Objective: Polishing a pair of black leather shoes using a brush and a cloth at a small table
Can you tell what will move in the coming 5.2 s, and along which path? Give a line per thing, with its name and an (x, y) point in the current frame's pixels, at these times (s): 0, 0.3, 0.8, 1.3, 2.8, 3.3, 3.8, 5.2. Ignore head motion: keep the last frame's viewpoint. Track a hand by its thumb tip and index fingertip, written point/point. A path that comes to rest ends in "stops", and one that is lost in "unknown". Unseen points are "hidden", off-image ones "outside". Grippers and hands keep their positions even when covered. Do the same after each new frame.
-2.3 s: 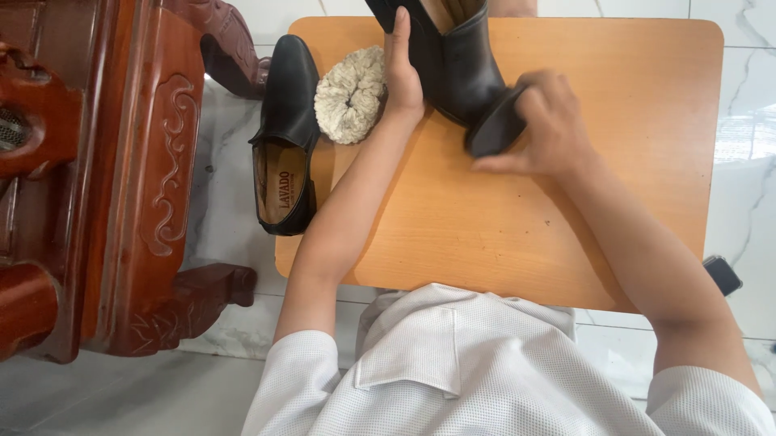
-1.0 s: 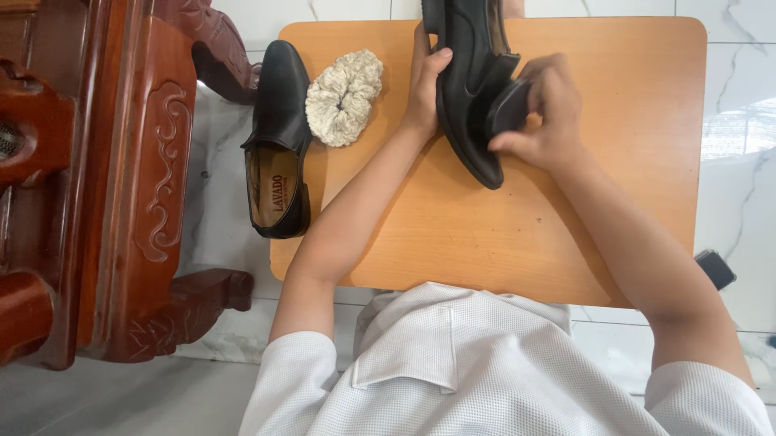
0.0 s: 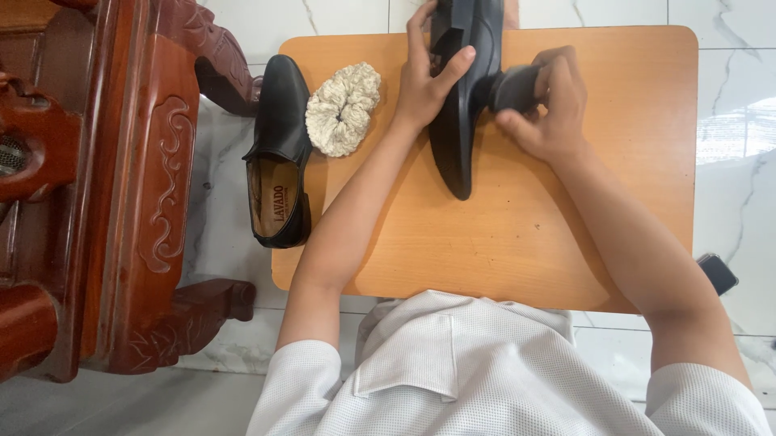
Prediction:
black leather shoe: (463, 85) (469, 99) (465, 112) (462, 118) (449, 147) (449, 145) (447, 146) (448, 135)
black oval shoe brush: (514, 90) (529, 88) (513, 99) (535, 82) (531, 76) (544, 69) (531, 74) (538, 54)
left hand: (469, 58)/(435, 3) (481, 73)/(463, 7) (481, 77)/(477, 15) (481, 90)/(475, 24) (472, 110)/(479, 56) (468, 109)/(477, 58) (470, 111)/(475, 59) (464, 99)/(471, 52)
right hand: (493, 112)/(538, 94) (506, 100)/(547, 81) (497, 127)/(533, 115) (528, 111)/(541, 49) (544, 71)/(535, 89) (570, 65)/(554, 98) (546, 69)/(548, 102) (548, 64)/(547, 40)

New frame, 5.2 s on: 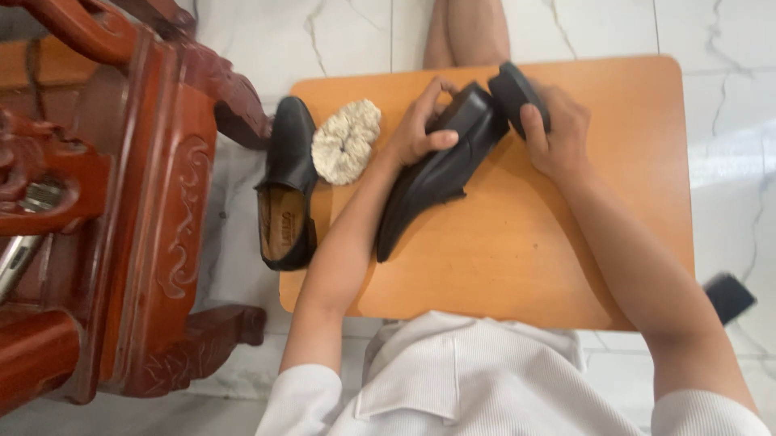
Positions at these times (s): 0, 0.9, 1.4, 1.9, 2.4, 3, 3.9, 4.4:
left hand: (452, 138)/(458, 96) (453, 136)/(453, 98) (445, 131)/(453, 93) (432, 125)/(456, 86) (443, 130)/(452, 95) (449, 129)/(454, 95) (457, 134)/(456, 96) (458, 136)/(457, 95)
right hand: (526, 106)/(524, 85) (515, 104)/(516, 87) (509, 118)/(515, 83) (524, 103)/(525, 115) (530, 107)/(524, 104) (527, 103)/(526, 97) (510, 112)/(520, 108) (510, 113)/(520, 112)

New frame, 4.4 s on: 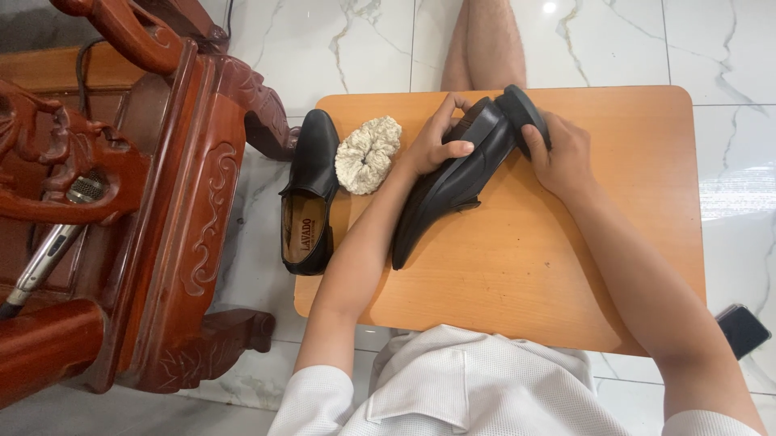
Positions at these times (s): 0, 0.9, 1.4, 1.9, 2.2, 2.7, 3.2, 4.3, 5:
left hand: (473, 148)/(473, 111) (466, 145)/(471, 112) (464, 145)/(468, 113) (459, 143)/(463, 110) stops
right hand: (523, 127)/(532, 127) (535, 122)/(538, 106) (529, 122)/(531, 103) (527, 122)/(531, 109) (526, 123)/(528, 113) (523, 124)/(527, 130) (521, 125)/(528, 142) (518, 131)/(530, 98) (542, 127)/(526, 98)

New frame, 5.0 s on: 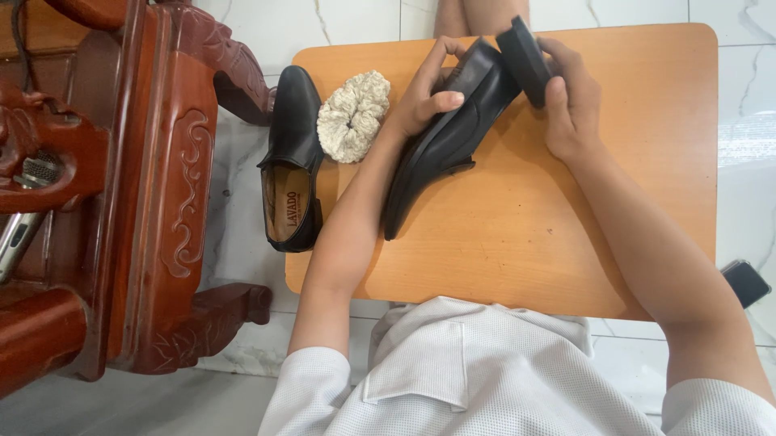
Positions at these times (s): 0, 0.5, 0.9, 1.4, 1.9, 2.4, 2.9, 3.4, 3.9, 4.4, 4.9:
black oval shoe brush: (525, 61) (527, 64) (534, 69) (530, 66) (535, 70) (555, 70) (535, 68) (530, 59) (541, 59) (539, 66) (537, 60)
left hand: (457, 98)/(468, 59) (458, 98)/(467, 58) (460, 101)/(470, 61) (463, 97)/(469, 56) (464, 96)/(472, 59) (451, 106)/(477, 65) (454, 108)/(465, 68) (463, 112)/(470, 68) (458, 111)/(467, 68) (441, 98)/(462, 53) (433, 94)/(457, 55)
right hand: (557, 78)/(538, 42) (546, 80)/(546, 43) (558, 73)/(547, 47) (546, 72)/(546, 39) (549, 103)/(546, 48) (612, 52)/(543, 46) (570, 50)/(530, 51) (558, 60)/(524, 30) (593, 48)/(525, 38) (582, 77)/(528, 38) (581, 39)/(522, 43)

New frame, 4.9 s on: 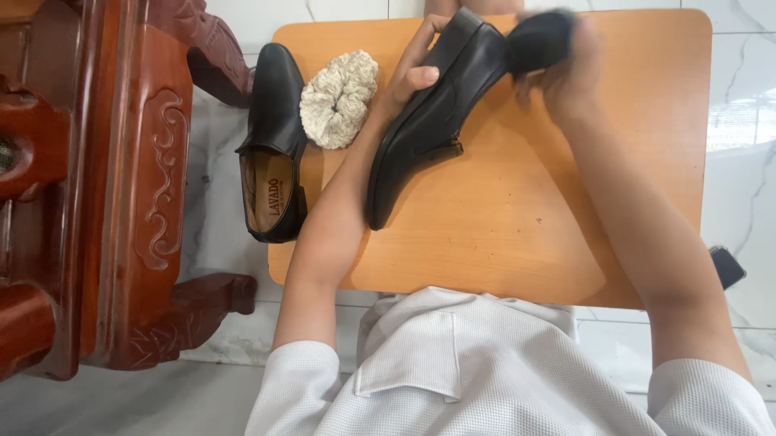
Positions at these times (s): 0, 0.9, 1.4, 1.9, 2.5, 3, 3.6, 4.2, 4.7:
black leather shoe: (433, 115) (436, 120) (440, 125) (439, 125) (441, 131) (439, 129) (440, 130) (437, 114) (434, 115)
black oval shoe brush: (541, 41) (527, 52) (526, 47) (527, 44) (527, 48) (525, 45) (532, 42) (527, 46) (503, 81)
left hand: (431, 75)/(457, 33) (441, 81)/(457, 37) (455, 91)/(461, 46) (454, 91)/(464, 48) (460, 98)/(470, 56) (455, 95)/(465, 51) (460, 96)/(470, 52) (455, 79)/(454, 26) (461, 87)/(453, 11)
right hand: (589, 20)/(525, 23) (550, 69)/(530, 19) (553, 35)/(520, 24) (556, 30)/(520, 25) (558, 32)/(517, 31) (554, 37)/(521, 34) (576, 27)/(509, 26) (500, 69)/outside (467, 139)/(501, 41)

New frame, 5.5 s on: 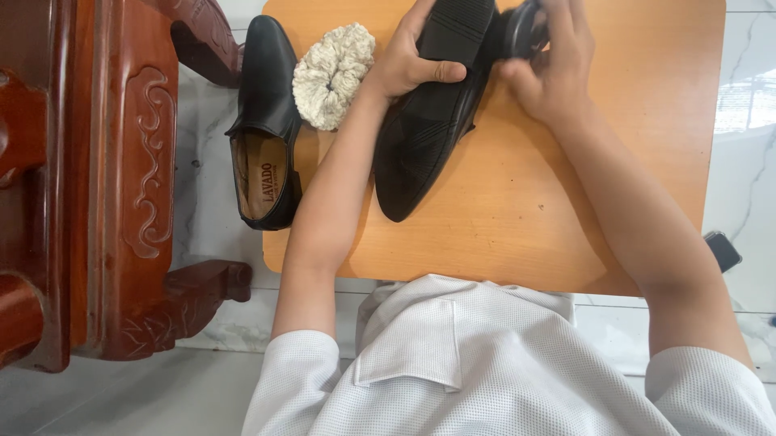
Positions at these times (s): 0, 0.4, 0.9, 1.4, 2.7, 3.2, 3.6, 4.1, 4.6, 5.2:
black leather shoe: (434, 99) (430, 96) (439, 96) (437, 97) (463, 101) (466, 99) (468, 96) (479, 99) (480, 97) (482, 92)
black oval shoe brush: (519, 31) (493, 81) (508, 46) (516, 44) hidden hidden hidden (570, 17) stops
cream fluffy cloth: (332, 76) (332, 76) (332, 76) (332, 76) (332, 76) (332, 76) (332, 76) (305, 81) (536, 76) (543, 113)
left hand: (464, 80)/outside (460, 71)/outside (462, 59)/(452, 1) (463, 66)/outside (472, 57)/(458, 25) (475, 63)/(464, 17) (478, 61)/(463, 16) (464, 19)/(463, 4) unknown
right hand: (495, 78)/outside (465, 127)/(490, 32) (504, 72)/(506, 11) (491, 56)/(524, 3) unknown

